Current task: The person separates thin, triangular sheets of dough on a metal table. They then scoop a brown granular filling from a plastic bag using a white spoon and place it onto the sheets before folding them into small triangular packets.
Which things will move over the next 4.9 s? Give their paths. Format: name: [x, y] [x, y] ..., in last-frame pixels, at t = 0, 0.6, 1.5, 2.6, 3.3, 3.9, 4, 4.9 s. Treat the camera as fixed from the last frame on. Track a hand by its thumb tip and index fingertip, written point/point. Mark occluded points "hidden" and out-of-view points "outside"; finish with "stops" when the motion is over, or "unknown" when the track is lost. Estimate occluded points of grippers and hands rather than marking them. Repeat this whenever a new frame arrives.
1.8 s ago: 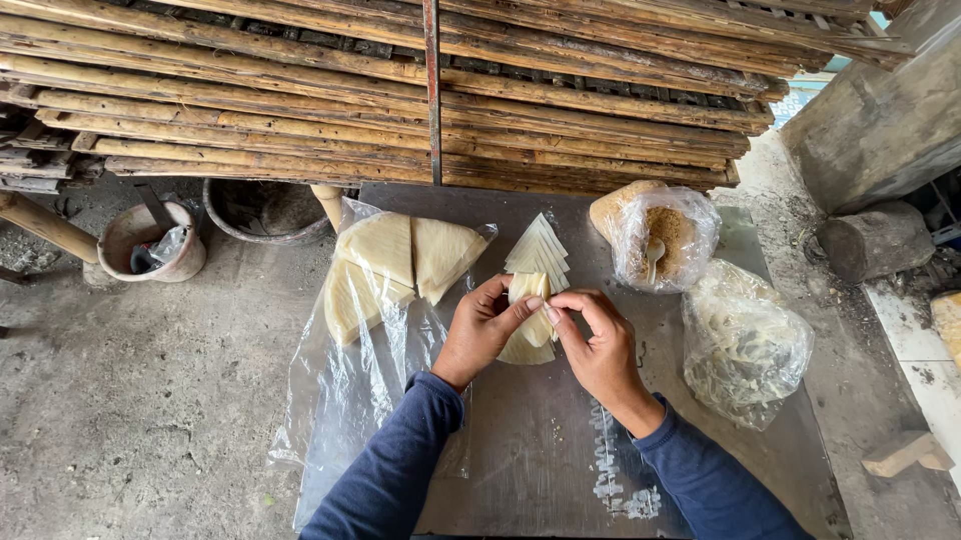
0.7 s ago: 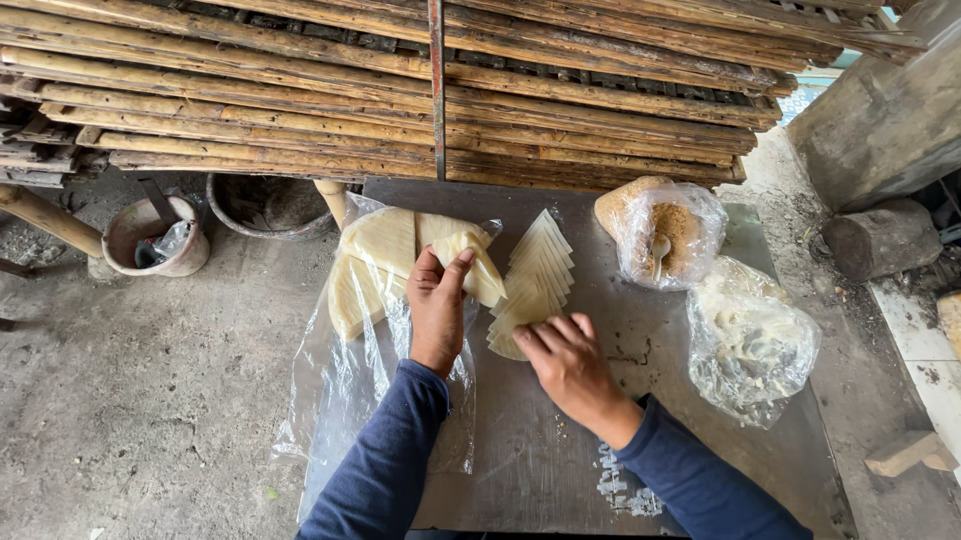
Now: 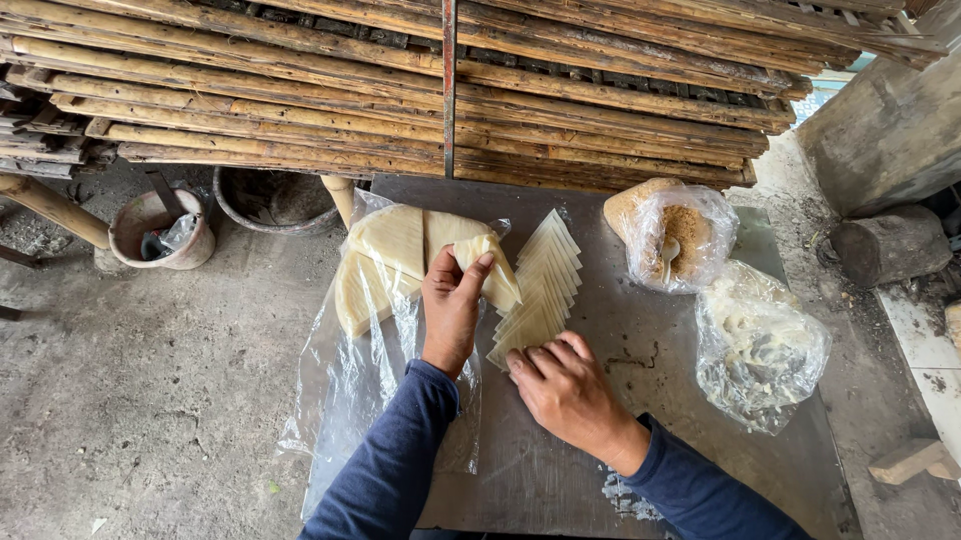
small stack of triangular dough sheets: [490, 267] [543, 310] [484, 265] [544, 304] [553, 316] [548, 318] [547, 317] [479, 270]
thin triangular dough sheet: hidden hidden [527, 345] [535, 373] stops
left hand: [486, 256]/[485, 250] [553, 304]/[548, 295] [482, 251]/[479, 244] [550, 294]/[546, 288] [567, 316]/[560, 301] [568, 316]/[560, 304] [566, 314]/[559, 302] [476, 256]/[471, 245]
right hand: [522, 374]/[518, 358] [566, 316]/[566, 305] [549, 342]/[543, 329] [577, 328]/[585, 308] [572, 333]/[578, 308] [574, 332]/[569, 323] [575, 329]/[568, 323] [621, 292]/[617, 281]

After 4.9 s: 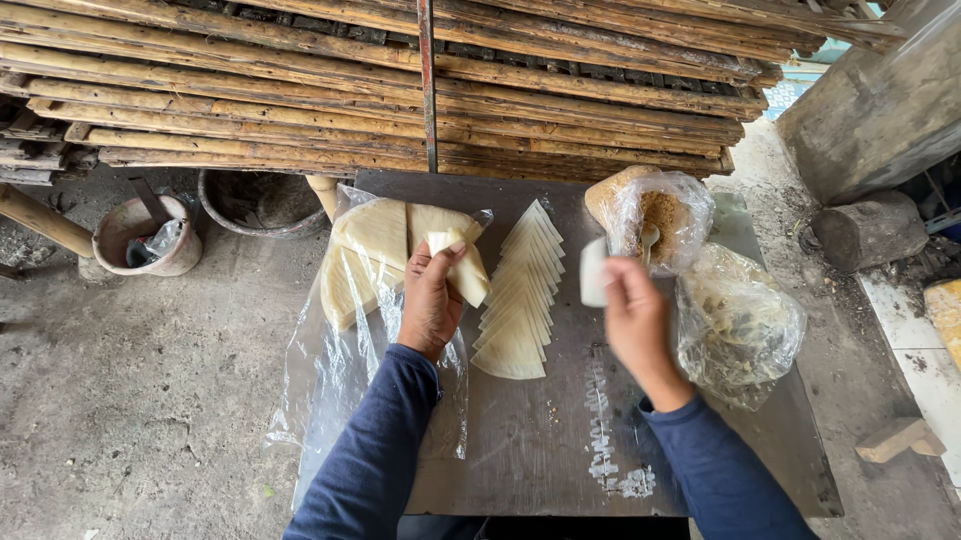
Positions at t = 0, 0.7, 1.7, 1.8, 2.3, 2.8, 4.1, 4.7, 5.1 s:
small stack of triangular dough sheets: [461, 262] [465, 261] [532, 313] [532, 310] [538, 314] [529, 314] [477, 271] [513, 296] [525, 308]
thin triangular dough sheet: [595, 272] [504, 349] [509, 373] [509, 373] [509, 373] [509, 373] hidden hidden hidden
thin triangular dough sheet: hidden hidden hidden hidden hidden [565, 305] [502, 361] [503, 381] [503, 381]
left hand: [457, 248]/[453, 238] [466, 249]/[463, 235] [547, 314]/[544, 301] [549, 315]/[542, 302] [548, 315]/[548, 303] [539, 307]/[539, 301] [472, 258]/[478, 247] [520, 289]/[522, 279] [532, 300]/[532, 296]
right hand: [601, 280]/[597, 270] [508, 386]/[497, 366] [555, 323]/[556, 314] [555, 323]/[558, 314] [567, 314]/[564, 314] [565, 314]/[562, 306] [510, 401]/[496, 377] [553, 335]/[560, 312] [571, 312]/[560, 302]

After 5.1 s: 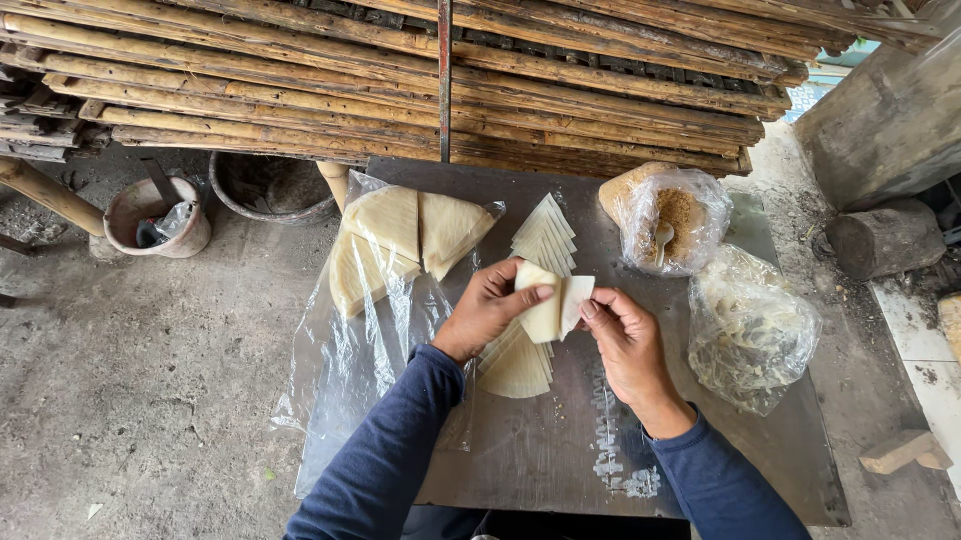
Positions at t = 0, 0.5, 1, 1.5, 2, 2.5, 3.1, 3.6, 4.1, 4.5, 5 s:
small stack of triangular dough sheets: [539, 300] [493, 259] [494, 258] [504, 263] [552, 284] [559, 303] [511, 266] [487, 258] [490, 260] [497, 263] [538, 267]
thin triangular dough sheet: [575, 300] [508, 367] [514, 371] [513, 370] [512, 386] [512, 386] [512, 386] hidden hidden hidden hidden
thin triangular dough sheet: hidden hidden hidden hidden hidden hidden [599, 283] [529, 365] [513, 388] [510, 393] [510, 412]
left hand: [548, 291]/[546, 287] [493, 241]/[497, 234] [495, 243]/[498, 237] [503, 247]/[506, 240] [524, 263]/[544, 262] [561, 302]/[560, 295] [501, 242]/[500, 241] [479, 234]/[479, 232] [485, 237]/[485, 234] [493, 241]/[495, 238] [508, 258]/[528, 247]
right hand: [585, 306]/[575, 296] [526, 369]/[520, 353] [516, 412]/[507, 388] [511, 412]/[501, 390] [570, 319]/[581, 293] [558, 326]/[579, 291] [628, 287]/[625, 280] [550, 364]/[551, 354] [514, 425]/[508, 397] [506, 429]/[500, 402] [548, 318]/[558, 283]

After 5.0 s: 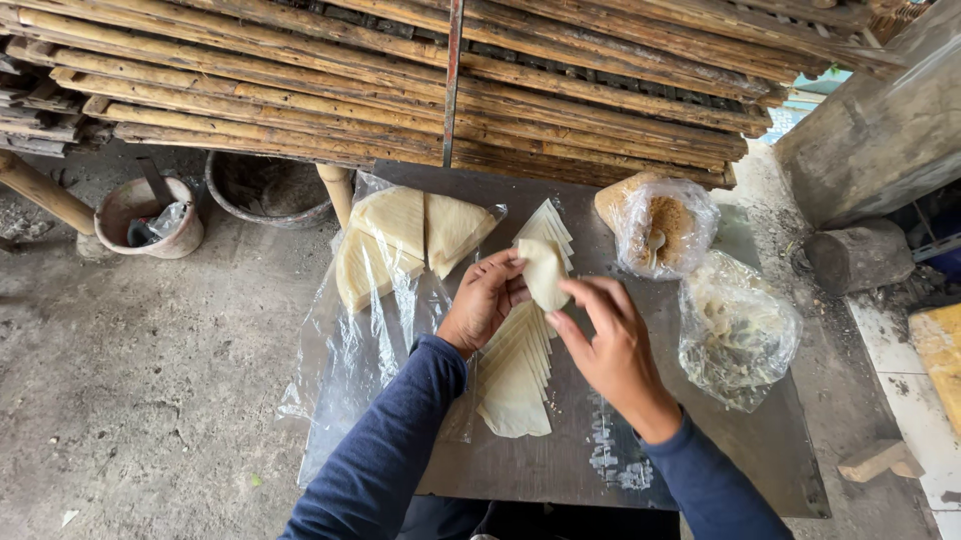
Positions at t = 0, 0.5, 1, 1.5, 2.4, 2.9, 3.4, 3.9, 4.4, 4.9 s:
small stack of triangular dough sheets: [544, 272] [555, 276] [550, 280] [551, 297] [545, 299] [511, 260] [509, 257] [511, 259] [516, 262] [559, 306]
thin triangular dough sheet: hidden hidden hidden hidden [572, 292] [606, 300] [515, 406] [510, 405] [507, 406] [514, 422]
left hand: [515, 262]/[534, 252] [529, 280]/[551, 257] [548, 284]/[553, 271] [552, 285]/[551, 282] [549, 283]/[548, 283] [507, 244]/[508, 243] [502, 242]/[502, 241] [504, 244]/[504, 242] [511, 246]/[513, 244] [567, 297]/[562, 294]
right hand: [554, 318]/[565, 285] [565, 294]/[573, 279] [555, 302]/[565, 285] [573, 293]/[566, 291] [587, 283]/[574, 281] [622, 295]/[622, 288] [528, 418]/[524, 397] [508, 444]/[499, 416] [492, 449]/[497, 418] [553, 315]/[568, 287]

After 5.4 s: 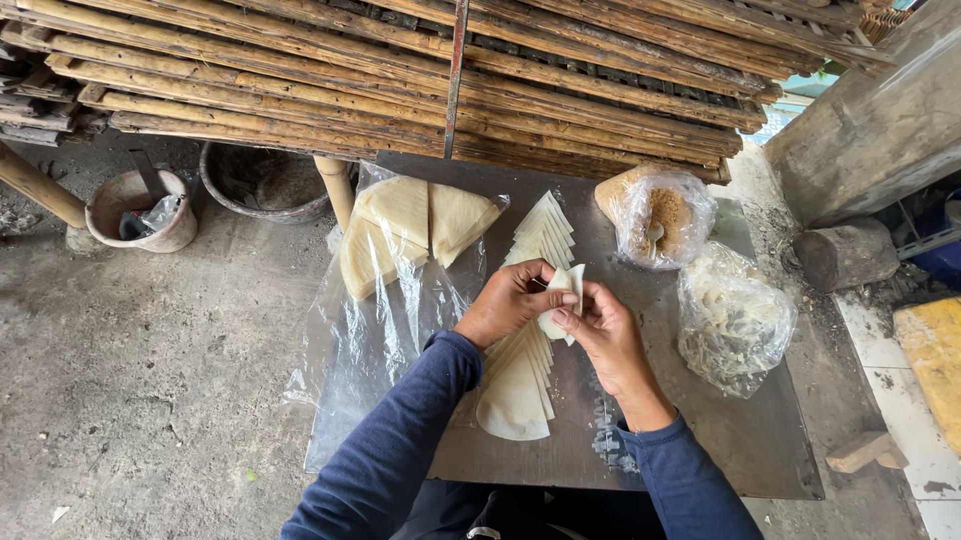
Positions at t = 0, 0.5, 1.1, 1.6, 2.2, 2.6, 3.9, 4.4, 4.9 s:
small stack of triangular dough sheets: [560, 300] [516, 261] [514, 260] [517, 261] [553, 271] [569, 295] [505, 249] [510, 250] [548, 288]
thin triangular dough sheet: hidden [580, 313] [510, 405] [509, 404] [510, 420] [510, 420] hidden hidden hidden
left hand: [568, 296]/[565, 292] [516, 236]/[513, 241] [513, 237]/[512, 242] [516, 239]/[516, 243] [530, 248]/[548, 252] [568, 292]/[570, 286] [498, 233]/[500, 236] [502, 233]/[504, 240] [536, 261]/[548, 266]
right hand: [562, 311]/[563, 289] [598, 323]/[594, 317] [521, 428]/[518, 404] [512, 426]/[511, 405] [552, 357]/[565, 324] [563, 316]/[583, 288] [510, 447]/[505, 423] [505, 456]/[499, 430] [562, 316]/[574, 287]

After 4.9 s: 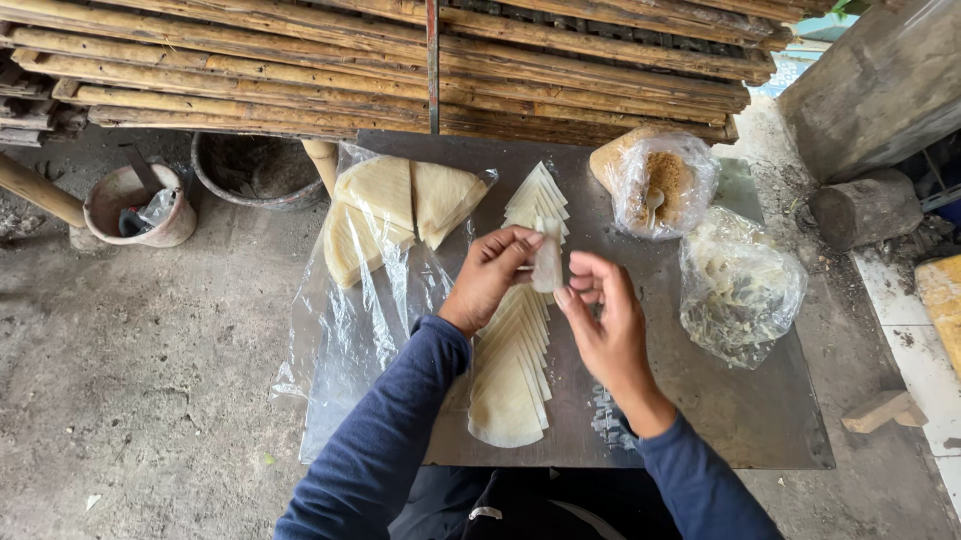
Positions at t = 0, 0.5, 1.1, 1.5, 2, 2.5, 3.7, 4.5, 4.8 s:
thin triangular dough sheet: hidden [572, 299] [507, 406] [506, 410] [502, 411] [519, 426] stops
left hand: [533, 236]/[547, 241] [535, 230]/[555, 258] [508, 207]/[524, 230] [516, 213]/[527, 230] [532, 226]/[529, 233] [502, 332]/[497, 300] [514, 369]/[496, 322] [494, 366]/[483, 322] [491, 369]/[483, 322]
right hand: [561, 292]/[573, 262] [585, 290]/[580, 273] [516, 418]/[513, 395] [503, 434]/[503, 416] [485, 451]/[497, 420] [542, 449]/[543, 408] [765, 318]/[733, 298] [540, 417]/[520, 371] [538, 414]/[520, 370]

